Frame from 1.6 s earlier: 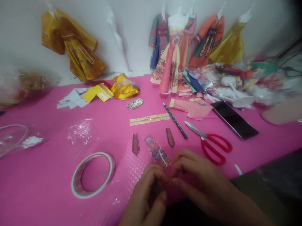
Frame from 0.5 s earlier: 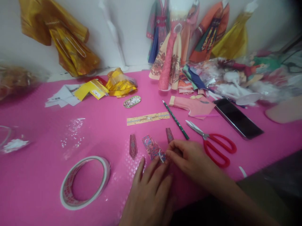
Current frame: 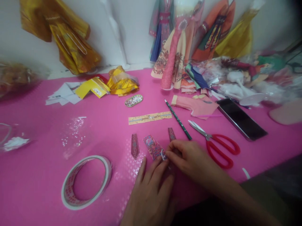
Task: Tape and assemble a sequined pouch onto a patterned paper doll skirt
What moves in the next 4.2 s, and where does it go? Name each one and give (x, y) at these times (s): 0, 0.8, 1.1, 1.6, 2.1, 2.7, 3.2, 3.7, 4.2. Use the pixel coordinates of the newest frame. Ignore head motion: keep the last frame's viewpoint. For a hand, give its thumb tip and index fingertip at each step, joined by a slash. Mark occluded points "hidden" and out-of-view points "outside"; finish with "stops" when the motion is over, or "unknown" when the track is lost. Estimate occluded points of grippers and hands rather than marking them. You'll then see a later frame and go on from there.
left hand: (165, 192)/(175, 173) (169, 191)/(174, 176) (170, 190)/(174, 176) (168, 191)/(174, 174) (171, 191)/(174, 173) (171, 191)/(174, 174) (172, 192)/(174, 175) stops

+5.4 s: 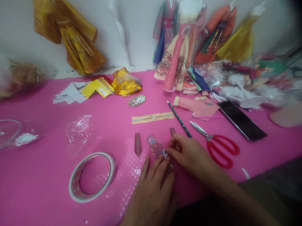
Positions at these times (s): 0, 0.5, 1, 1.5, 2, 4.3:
white tape roll: (93, 177) (93, 177) (93, 177) (93, 177) (92, 177) (132, 195)
red-handled scissors: (215, 143) (215, 143) (215, 143) (215, 143) (215, 143) (213, 168)
left hand: (173, 188)/(176, 173) (171, 188)/(176, 172) (168, 189)/(174, 166) (168, 189)/(173, 170) (117, 193)/(116, 185) (130, 219)/outside
right hand: (169, 149)/(171, 150) (169, 149)/(171, 151) (169, 148)/(171, 151) (170, 144)/(177, 149) (177, 141)/(181, 152) (218, 177)/(200, 149)

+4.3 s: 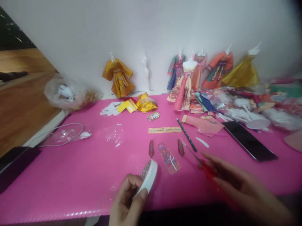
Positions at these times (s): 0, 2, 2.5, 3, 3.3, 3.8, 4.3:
white tape roll: (146, 180) (150, 179) (149, 179) (149, 179) (141, 174) (116, 167) (118, 167)
red-handled scissors: (208, 169) hidden hidden (186, 201) (190, 198) (194, 184) (198, 192)
small white tape piece: hidden hidden hidden hidden (161, 171) (164, 162) (164, 171)
left hand: (146, 187)/(141, 196) (147, 188)/(145, 197) (146, 186)/(146, 195) (147, 187)/(146, 195) (139, 182)/(139, 190) (127, 174)/(123, 174) (147, 176)/(148, 178)

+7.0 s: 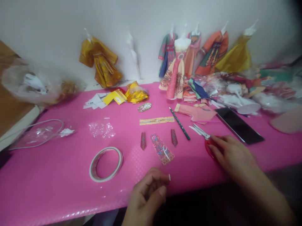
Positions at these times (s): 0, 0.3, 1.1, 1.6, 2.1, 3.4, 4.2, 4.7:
small white tape piece: (169, 178) (170, 182) (177, 185) hidden hidden hidden hidden hidden
left hand: (166, 186)/(169, 183) (167, 192)/(169, 188) (177, 190)/(175, 194) (172, 185)/(174, 182) (176, 183)/(177, 167) (169, 185)/(173, 169) (177, 187)/(173, 168) (178, 187)/(174, 168)
right hand: (210, 144)/(209, 141) (208, 143)/(208, 141) (176, 179)/(181, 185) (180, 173)/(185, 182) (177, 147)/(178, 152) (165, 148)/(166, 154) stops

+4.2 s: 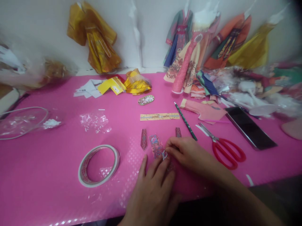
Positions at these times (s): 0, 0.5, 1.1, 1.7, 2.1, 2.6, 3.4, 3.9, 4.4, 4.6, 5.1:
patterned paper skirt panel: (159, 151) (159, 151) (159, 151) (159, 151) (160, 151) (159, 151) (161, 156) (164, 177) (165, 225) outside outside
right hand: (168, 148)/(170, 155) (168, 148)/(169, 156) (168, 148)/(168, 155) (167, 149)/(168, 152) (169, 146)/(169, 150) (169, 147)/(168, 152) (174, 174)/(171, 173) (173, 189)/(173, 198) (184, 211)/(186, 223) (181, 210)/(182, 216) (189, 216)/outside

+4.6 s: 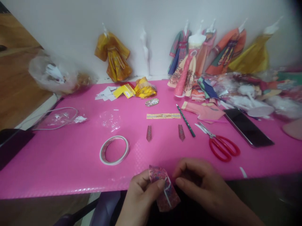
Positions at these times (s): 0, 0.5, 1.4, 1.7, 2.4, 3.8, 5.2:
patterned paper skirt panel: (164, 188) (166, 192) (167, 195) (167, 196) (167, 195) (164, 186) (164, 181)
left hand: (168, 179)/(169, 186) (175, 186)/(172, 190) (175, 189)/(173, 192) (176, 192)/(173, 194) (175, 189)/(174, 191) (169, 175)/(169, 177) (168, 170)/(166, 178)
right hand: (174, 179)/(175, 184) (181, 186)/(181, 193) (181, 190)/(184, 195) (182, 189)/(183, 194) (181, 189)/(184, 195) (173, 176)/(179, 190) (170, 179)/(177, 190)

